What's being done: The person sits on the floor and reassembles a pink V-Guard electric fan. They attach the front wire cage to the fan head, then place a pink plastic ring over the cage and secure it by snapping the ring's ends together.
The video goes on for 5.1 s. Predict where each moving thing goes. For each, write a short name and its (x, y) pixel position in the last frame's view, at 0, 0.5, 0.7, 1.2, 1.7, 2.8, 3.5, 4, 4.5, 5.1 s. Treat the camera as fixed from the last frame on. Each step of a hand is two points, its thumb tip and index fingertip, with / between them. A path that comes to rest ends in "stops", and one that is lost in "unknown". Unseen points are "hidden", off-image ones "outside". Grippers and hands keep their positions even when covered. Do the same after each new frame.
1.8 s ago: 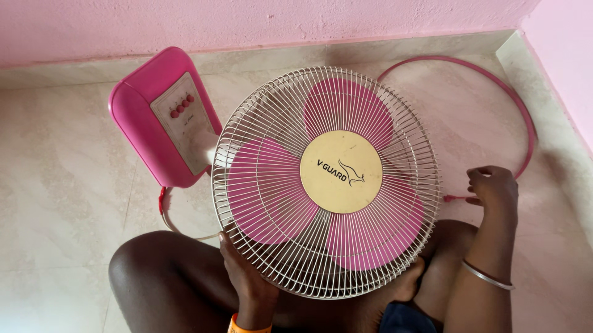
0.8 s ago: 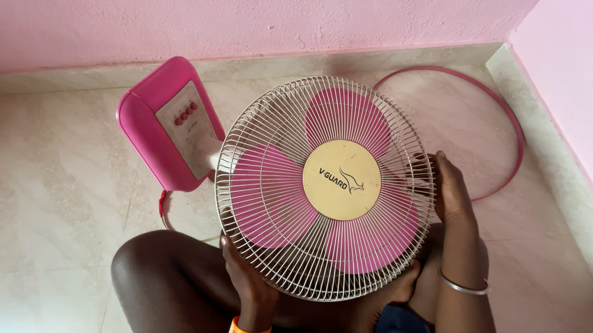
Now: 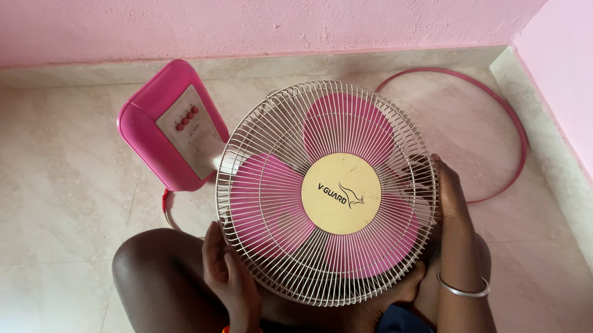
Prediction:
pink plastic ring: (476, 82) (476, 82) (476, 82) (476, 82) (476, 82) (469, 77) (489, 78) (489, 80) (493, 82) (502, 86)
left hand: (228, 250)/(214, 223) (223, 246)/(214, 221) (221, 247)/(213, 222) (199, 231)/(197, 210) (182, 194)/(186, 178) (191, 199)/(202, 186) (485, 229)/(470, 221) (492, 187)/(454, 174) (447, 185)/(447, 172) (447, 173)/(439, 172)
right hand: (436, 156)/(420, 161) (442, 156)/(422, 162) (443, 156)/(421, 160) (463, 156)/(437, 158) (440, 191)/(451, 184) (394, 178)/(398, 177) (426, 174)/(430, 179) (444, 175)/(447, 180) (453, 173)/(454, 174) (469, 161)/(469, 157)

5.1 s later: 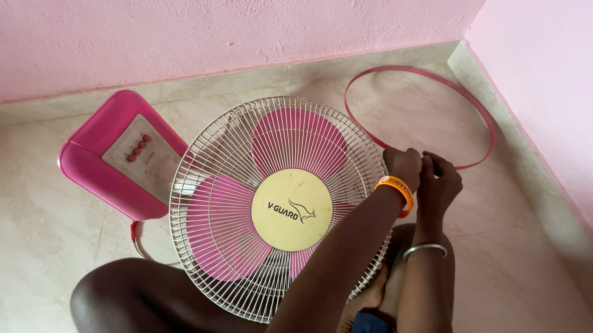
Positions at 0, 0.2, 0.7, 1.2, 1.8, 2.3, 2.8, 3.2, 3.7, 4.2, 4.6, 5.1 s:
pink plastic ring: (445, 80) (447, 81) (447, 80) (453, 79) (453, 78) (451, 74) (449, 75) (449, 73) (445, 70) (434, 82) stops
left hand: (414, 168)/(406, 168) (418, 161)/(413, 165) (416, 151)/(422, 157) (417, 146)/(419, 154) (425, 145)/(427, 153) (425, 147)/(427, 156) (424, 148)/(427, 158) (424, 148)/(425, 158) (427, 149)/(424, 159) (423, 146)/(422, 156) (421, 142)/(408, 150) (428, 137)/(427, 145)
right hand: (428, 157)/(428, 153) (436, 160)/(440, 152) (442, 157)/(436, 161) (449, 157)/(441, 157) (456, 158)/(449, 158) (456, 159)/(448, 158) (454, 161)/(447, 159) (455, 161)/(450, 159) (453, 161)/(448, 161) stops

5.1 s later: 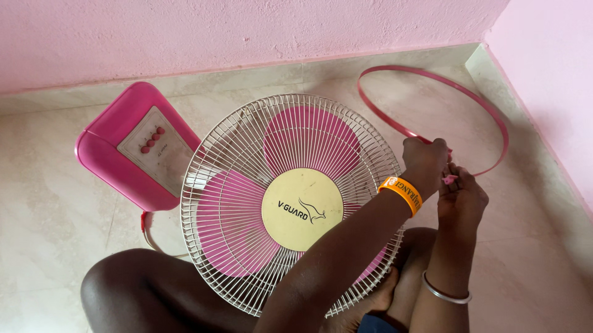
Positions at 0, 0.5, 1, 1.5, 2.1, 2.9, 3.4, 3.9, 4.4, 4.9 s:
pink plastic ring: (452, 82) (450, 63) (434, 4) outside outside (320, 21) outside outside (309, 56) (317, 67)
left hand: (443, 142)/(441, 149) (431, 138)/(425, 134) (389, 147)/(381, 138) (369, 164)/(362, 153) (320, 178)/(308, 156) (248, 241)/(237, 211) (216, 298)/(204, 266) (235, 310)/(211, 279) (258, 320)/(227, 287) (284, 328)/(236, 299)
right hand: (465, 170)/(457, 169) (470, 169)/(461, 169) (455, 163)/(449, 157) (430, 169)/(426, 158) (408, 174)/(406, 161) (427, 208)/(447, 185) (448, 259)/(451, 229) (436, 273)/(441, 247) (422, 278)/(431, 253) (410, 285)/(433, 262)

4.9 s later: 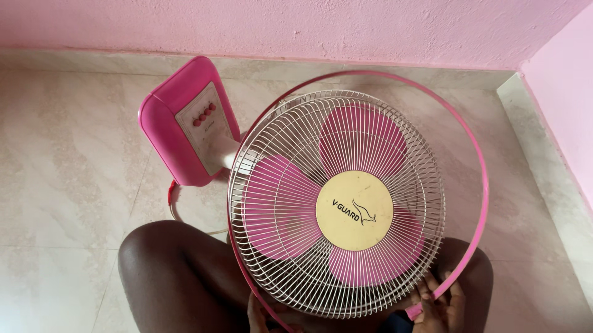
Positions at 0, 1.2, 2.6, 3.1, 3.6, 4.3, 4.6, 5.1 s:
pink table fan: (278, 179) (277, 178) (269, 201) (274, 199) (281, 197) (273, 196) (273, 192) (258, 197)
front wire cage with V-Guard badge: (354, 210) (354, 202) (354, 208) (363, 206) (373, 196) (365, 187) (366, 186) (346, 210)
pink plastic ring: (366, 72) (340, 92) (217, 199) (218, 194) (224, 185) (230, 191) (231, 192) (215, 204)
left hand: (297, 317)/(250, 283) (294, 299)/(249, 262) (297, 306)/(244, 248) (301, 300)/(255, 239) (313, 294)/(274, 237) (321, 298)/(267, 247) (318, 304)/(270, 249) (314, 301)/(268, 249)
right hand: (423, 294)/(448, 275) (418, 284)/(440, 263) (423, 276)/(435, 256) (416, 272)/(423, 255) (420, 265)/(425, 250) (427, 249)/(422, 238) (432, 234)/(426, 224) (444, 219)/(448, 205)

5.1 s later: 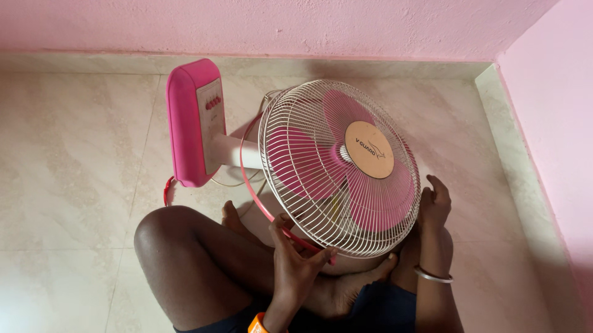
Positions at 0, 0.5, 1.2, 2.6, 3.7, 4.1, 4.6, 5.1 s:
front wire cage with V-Guard badge: (369, 150) (373, 156) (369, 154) (365, 160) (361, 161) stops
pink plastic ring: (245, 174) (248, 172) (238, 172) (295, 82) stops
left hand: (333, 246)/(290, 211) (332, 251)/(295, 218) (323, 253)/(274, 201) (253, 150)/(261, 136) (252, 158)/(255, 144) stops
right hand: (427, 189)/(430, 178) (424, 173)/(413, 171) (425, 173)/(416, 171) (422, 175)/(417, 169) (420, 167)/(419, 162) stops

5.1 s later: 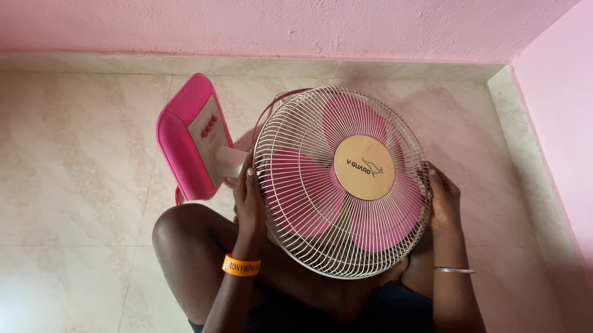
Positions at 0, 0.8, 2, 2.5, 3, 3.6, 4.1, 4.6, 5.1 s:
front wire cage with V-Guard badge: (364, 167) (363, 167) (357, 176) (358, 176) (358, 176) stops
left hand: (248, 168)/(251, 151) (248, 168)/(255, 153) (247, 167)/(256, 152) (247, 167)/(255, 152) (246, 167)/(254, 153) (254, 196)/(249, 177) (289, 215)/(264, 195) (289, 216)/(273, 197) (289, 216)/(272, 197)
right hand: (430, 171)/(426, 163) (431, 173)/(427, 163) (425, 179)/(426, 165) (427, 186)/(428, 165) (419, 179)/(426, 166) (418, 180)/(427, 168) (418, 181)/(426, 168) (448, 181)/(441, 171) (408, 180)/(402, 179)

